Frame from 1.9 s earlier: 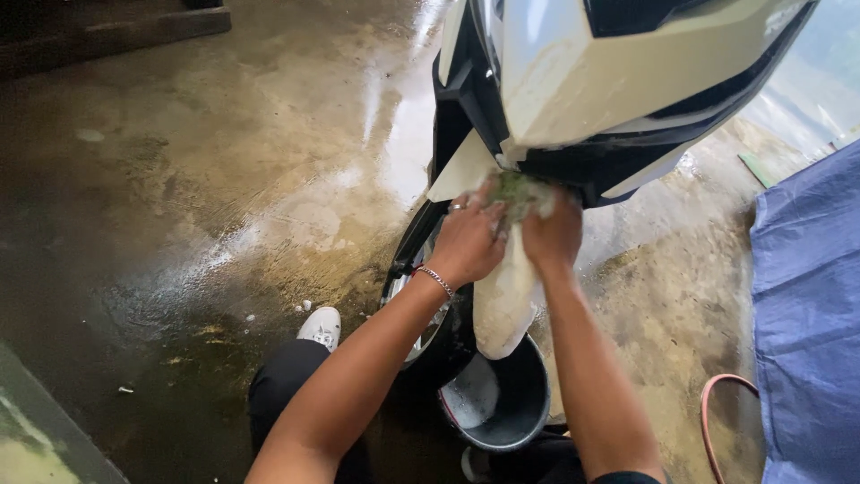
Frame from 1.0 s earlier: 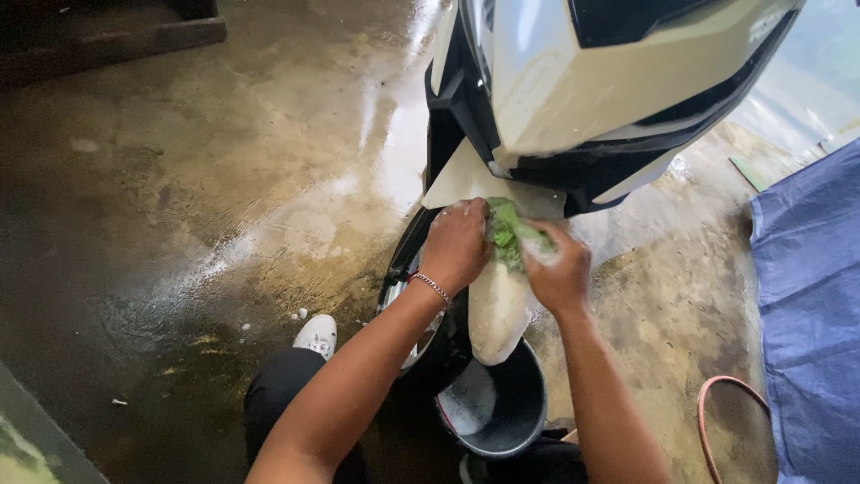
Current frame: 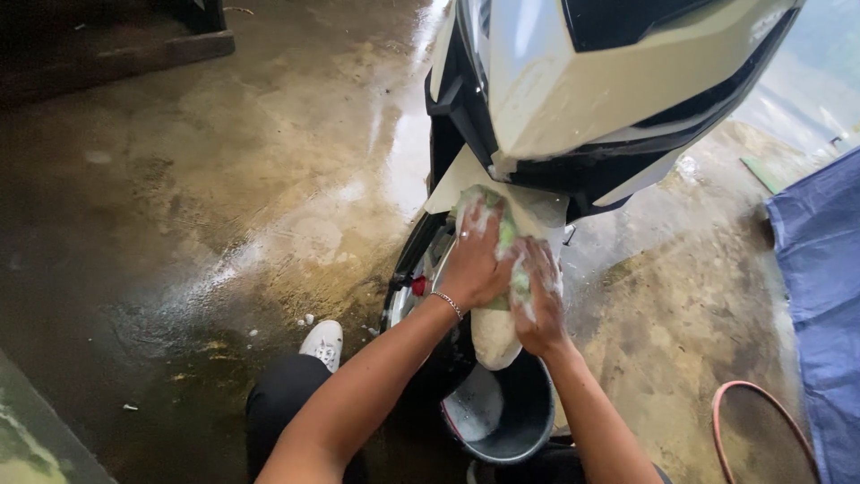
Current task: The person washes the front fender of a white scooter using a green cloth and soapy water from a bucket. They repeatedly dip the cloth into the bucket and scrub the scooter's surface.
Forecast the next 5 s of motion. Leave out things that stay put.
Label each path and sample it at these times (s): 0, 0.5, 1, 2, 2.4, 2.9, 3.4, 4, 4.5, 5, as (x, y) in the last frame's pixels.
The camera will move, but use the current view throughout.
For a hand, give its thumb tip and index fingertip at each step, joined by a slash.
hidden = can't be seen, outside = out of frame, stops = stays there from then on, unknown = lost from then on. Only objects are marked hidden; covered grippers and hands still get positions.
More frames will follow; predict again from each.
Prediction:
green microfiber cloth: (500, 231) (516, 233) (502, 227) (514, 242) (500, 223) (512, 211) (483, 184) (498, 209) (502, 236) (486, 238)
left hand: (520, 248)/(495, 214) (525, 247)/(516, 206) (498, 207)/(494, 174) (474, 211)/(473, 181) (513, 265)/(509, 225) (518, 237)/(511, 190) (491, 192)/(481, 158) (496, 230)/(496, 202) (503, 243)/(472, 207) (473, 254)/(466, 244)
right hand: (511, 294)/(515, 250) (504, 293)/(523, 256) (515, 261)/(518, 240) (574, 252)/(565, 248) (530, 268)/(537, 250) (514, 279)/(526, 248) (512, 276)/(521, 243) (502, 277)/(541, 237) (508, 279)/(531, 241) (503, 275)/(522, 238)

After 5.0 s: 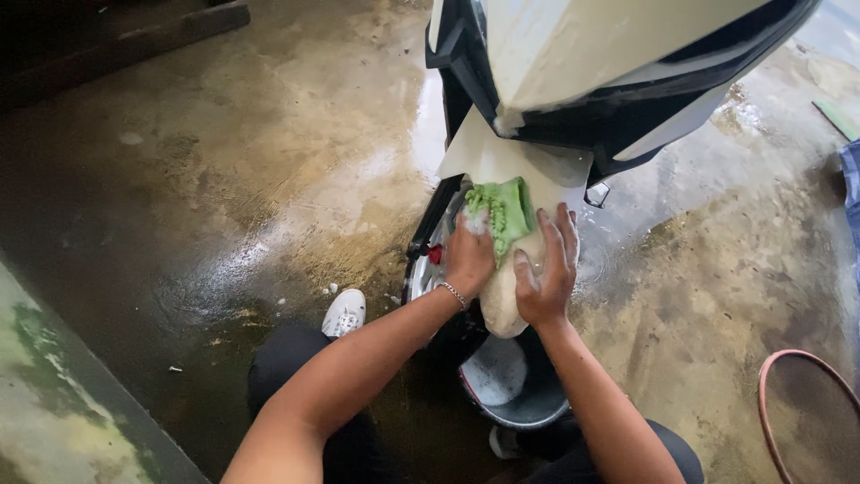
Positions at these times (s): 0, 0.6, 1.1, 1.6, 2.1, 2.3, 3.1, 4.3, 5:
green microfiber cloth: (501, 212) (522, 233) (518, 224) (534, 237) (542, 235) (553, 228) (536, 254) (545, 196) (519, 208)
white scooter front fender: (515, 237) (517, 230) (519, 234) (527, 242) (530, 242) (529, 250) (530, 241) (523, 239) (493, 235)
left hand: (487, 230)/(480, 219) (523, 272)/(508, 231) (536, 290)/(553, 252) (543, 285)/(559, 212) (533, 241)/(535, 192) (542, 231)/(552, 184) (529, 298)/(530, 221) (526, 298)/(506, 217) (470, 234)/(482, 216)
right hand: (517, 252)/(537, 213) (544, 257)/(554, 209) (542, 252)/(539, 242) (547, 266)/(555, 214) (538, 259)/(564, 214) (555, 246)/(575, 203) (565, 254)/(563, 237) (545, 228)/(561, 199) (517, 240)/(513, 203)

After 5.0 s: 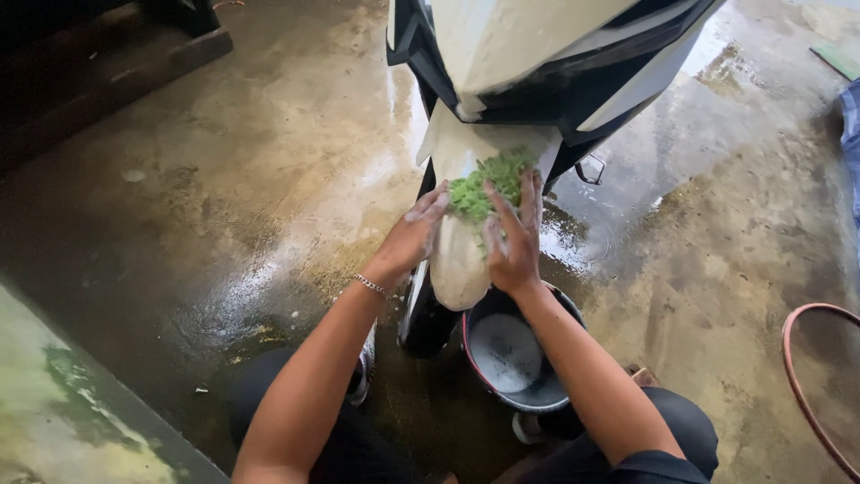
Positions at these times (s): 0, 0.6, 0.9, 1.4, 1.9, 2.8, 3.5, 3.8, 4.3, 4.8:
green microfiber cloth: (489, 187) (472, 226) (442, 218) (462, 172) (473, 201) (457, 172) (466, 167) (497, 153) (476, 160) (466, 174)
white scooter front fender: (469, 216) (473, 214) (454, 207) (445, 213) (460, 200) (454, 196) (437, 194) (445, 192) stops
left hand: (445, 218)/(456, 200) (450, 192)/(458, 187) (423, 180)/(441, 170) (415, 198)/(422, 170) (422, 205)/(429, 179) (464, 266)/(424, 187) (427, 254)/(398, 164) (444, 268)/(406, 177) (451, 256)/(410, 177) (453, 261)/(416, 174)
right hand: (492, 217)/(483, 183) (465, 273)/(459, 234) (433, 259)/(423, 222) (453, 209)/(459, 161) (471, 245)/(471, 207) (476, 211)/(458, 180) (474, 209)/(477, 185) (504, 198)/(508, 159) (476, 207)/(484, 167) (496, 199)/(472, 164)

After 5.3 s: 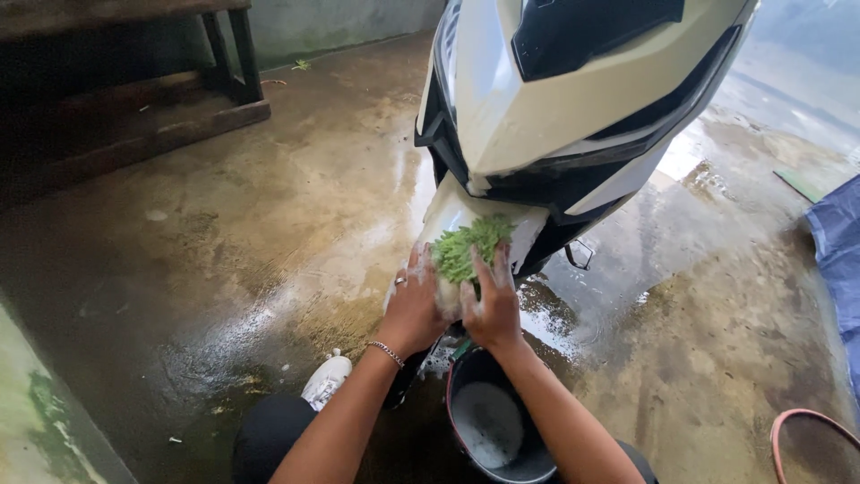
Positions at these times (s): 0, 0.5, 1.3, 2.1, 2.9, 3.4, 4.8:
green microfiber cloth: (472, 246) (499, 227) (488, 232) (472, 244) (462, 251) (468, 252) (479, 244)
left hand: (448, 321)/(430, 252) (460, 315)/(431, 251) (462, 317)/(431, 247) (460, 319)/(429, 250) (458, 313)/(421, 249) (457, 321)/(422, 249) (461, 302)/(431, 234)
right hand: (466, 284)/(468, 249) (481, 254)/(504, 223) (495, 242)/(501, 213) (479, 263)/(476, 240) (473, 286)/(452, 254) (485, 276)/(471, 258) (462, 285)/(462, 262)

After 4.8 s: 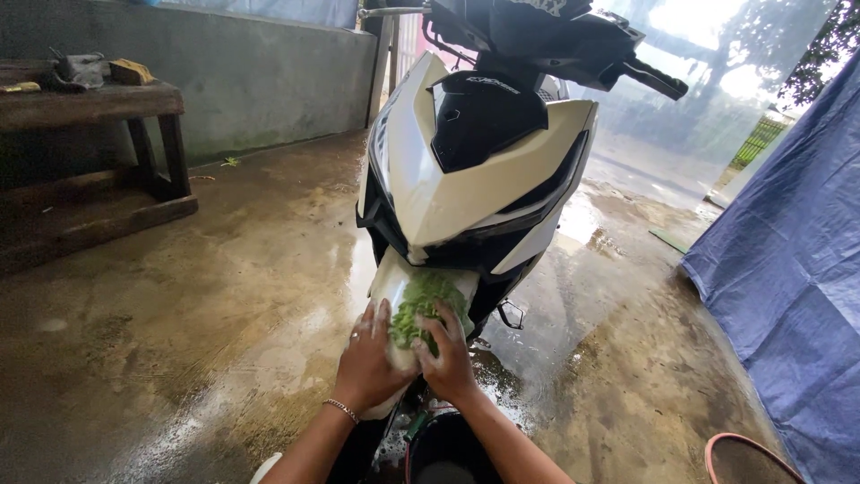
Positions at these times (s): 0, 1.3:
right hand: (417, 345)/(416, 323) (414, 328)/(403, 302)

